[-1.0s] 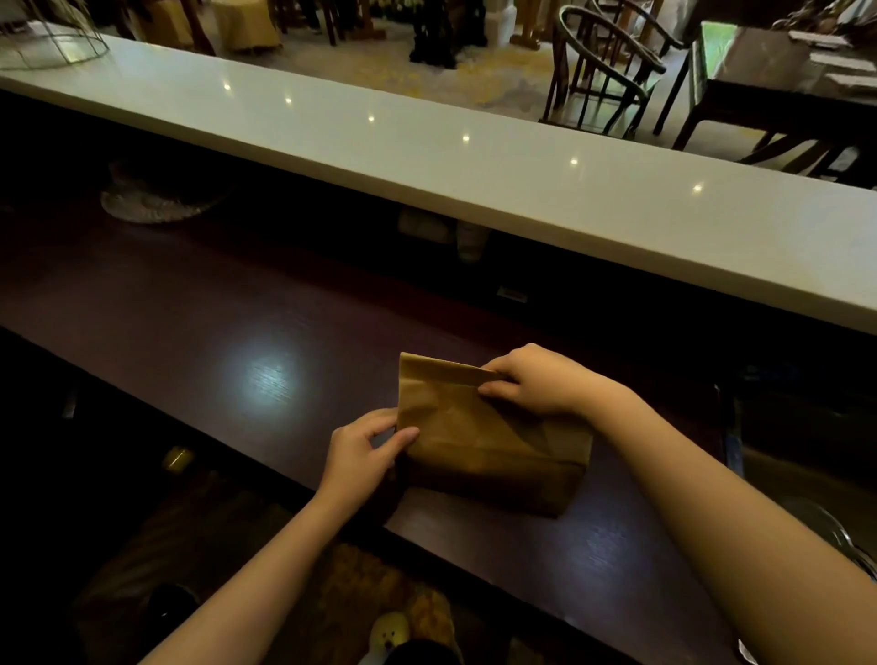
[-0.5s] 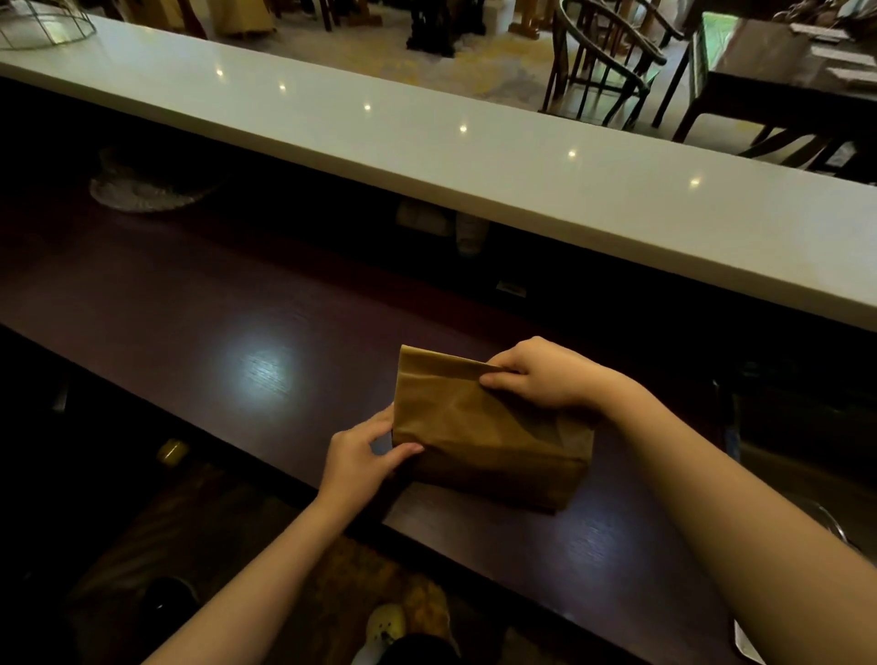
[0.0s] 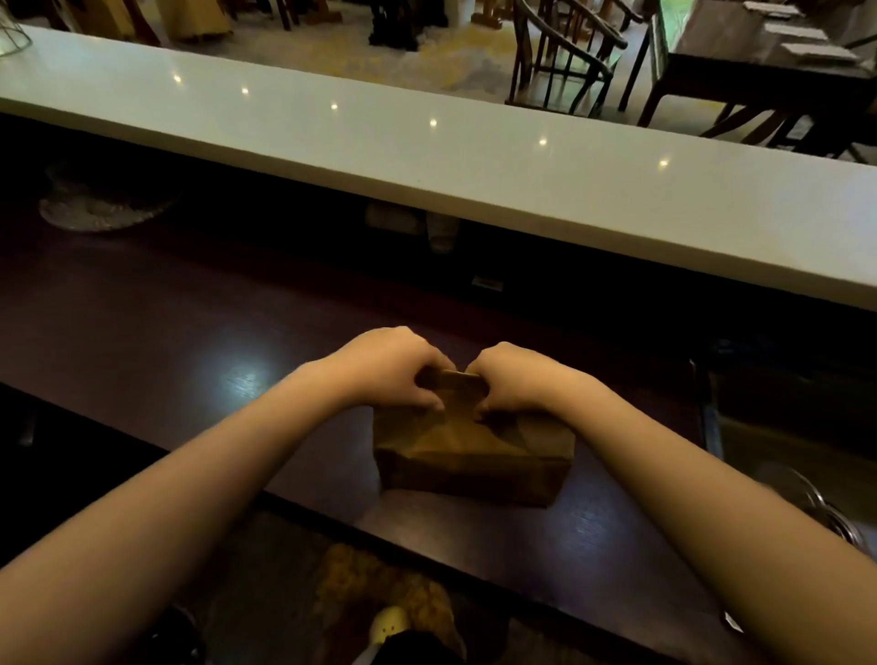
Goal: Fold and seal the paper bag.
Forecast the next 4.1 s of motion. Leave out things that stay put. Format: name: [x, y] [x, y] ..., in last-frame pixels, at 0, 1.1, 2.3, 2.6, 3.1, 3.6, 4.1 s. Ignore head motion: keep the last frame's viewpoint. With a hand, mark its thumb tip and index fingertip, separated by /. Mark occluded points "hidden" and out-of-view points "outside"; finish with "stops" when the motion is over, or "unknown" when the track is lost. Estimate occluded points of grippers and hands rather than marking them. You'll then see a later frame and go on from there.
brown paper bag: [473, 441] [472, 431] [670, 36] [682, 80] [674, 104] [671, 105] [667, 107]
left hand: [444, 396]/[461, 368] [408, 394]/[425, 364] outside outside [638, 2]/outside outside/[642, 3] outside/[633, 13]
right hand: [470, 409]/[464, 396] [542, 419]/[526, 389] outside outside [790, 29]/[786, 24] [778, 25]/[777, 32] [772, 28]/[768, 40]

